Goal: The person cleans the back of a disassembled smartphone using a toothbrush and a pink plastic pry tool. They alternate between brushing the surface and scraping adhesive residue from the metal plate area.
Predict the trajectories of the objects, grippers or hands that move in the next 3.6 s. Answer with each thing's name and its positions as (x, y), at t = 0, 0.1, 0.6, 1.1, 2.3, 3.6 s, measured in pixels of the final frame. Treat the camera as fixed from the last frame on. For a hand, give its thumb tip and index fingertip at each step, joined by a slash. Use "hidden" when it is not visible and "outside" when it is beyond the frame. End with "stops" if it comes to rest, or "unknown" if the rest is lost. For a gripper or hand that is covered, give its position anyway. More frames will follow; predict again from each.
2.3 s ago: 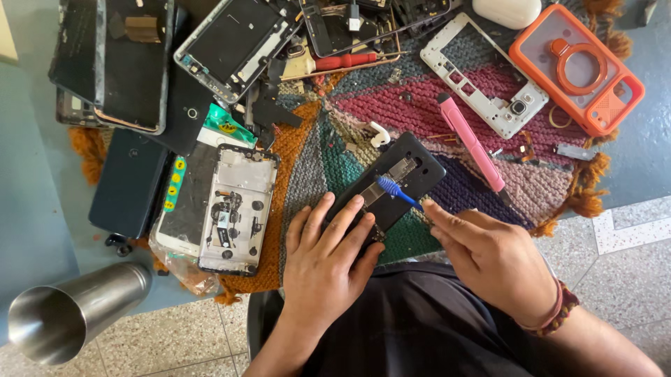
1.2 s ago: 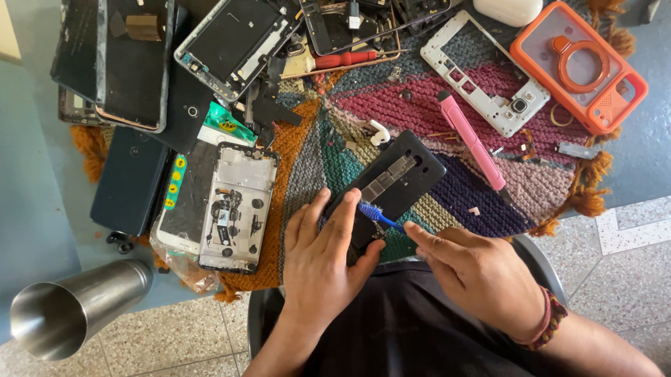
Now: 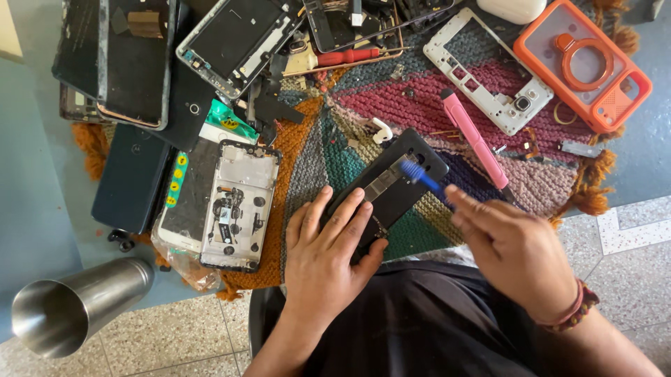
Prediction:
blue and pink toothbrush: (453, 201) (451, 199) (454, 201) (518, 159) (517, 142) (515, 147)
pink blade pry tool: (476, 142) (476, 142) (476, 142) (476, 142) (480, 144) (467, 232)
right hand: (458, 223)/(448, 189) (457, 223)/(448, 189) (460, 221)/(451, 190) (515, 181)/(528, 151) (499, 182)/(513, 148) (423, 210)/(442, 208)

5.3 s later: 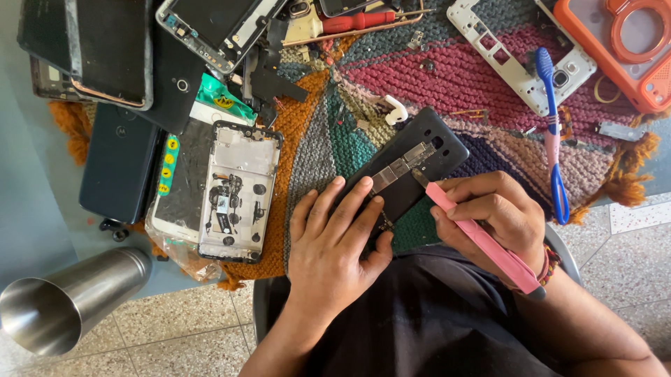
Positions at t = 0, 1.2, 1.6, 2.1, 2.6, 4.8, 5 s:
right hand: (433, 210)/(456, 208) (432, 209)/(455, 211) (432, 209)/(455, 210) (435, 205)/(460, 210) (436, 202)/(460, 209) (443, 198)/(467, 204) (443, 197)/(469, 204)

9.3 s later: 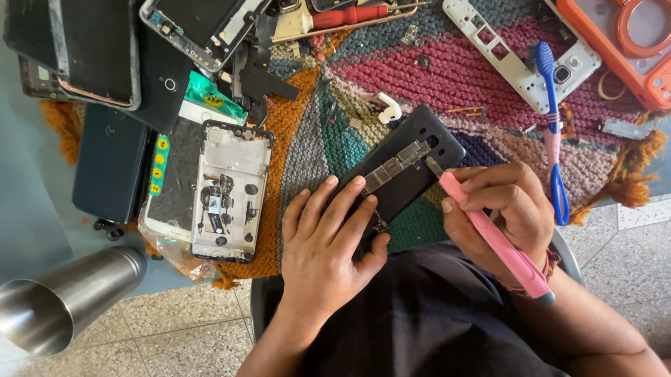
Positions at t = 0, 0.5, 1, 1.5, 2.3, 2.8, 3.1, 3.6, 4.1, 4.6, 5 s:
pink blade pry tool: (494, 232) (486, 232) (483, 234) (476, 229) (471, 222) stops
left hand: (382, 232)/(370, 201) (383, 231)/(370, 200) (385, 236)/(372, 202) (395, 241)/(375, 193) (413, 240)/(386, 181) (412, 237)/(386, 182) stops
right hand: (445, 194)/(468, 201) (440, 197)/(463, 199) (434, 205)/(455, 200) (427, 199)/(447, 196) (424, 194)/(443, 192) stops

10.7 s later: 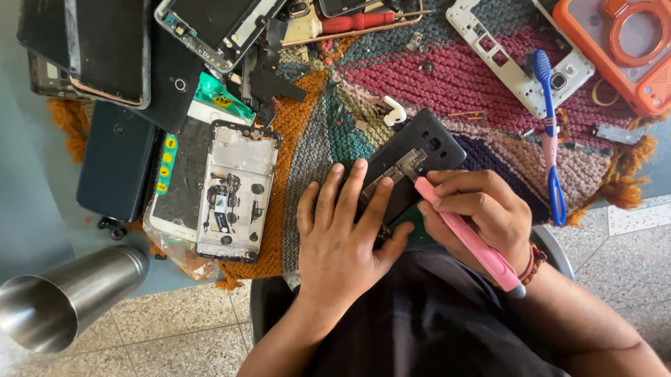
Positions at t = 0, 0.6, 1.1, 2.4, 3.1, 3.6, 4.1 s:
left hand: (406, 222)/(384, 180) (407, 221)/(384, 181) (406, 222)/(384, 181) (411, 230)/(383, 200) stops

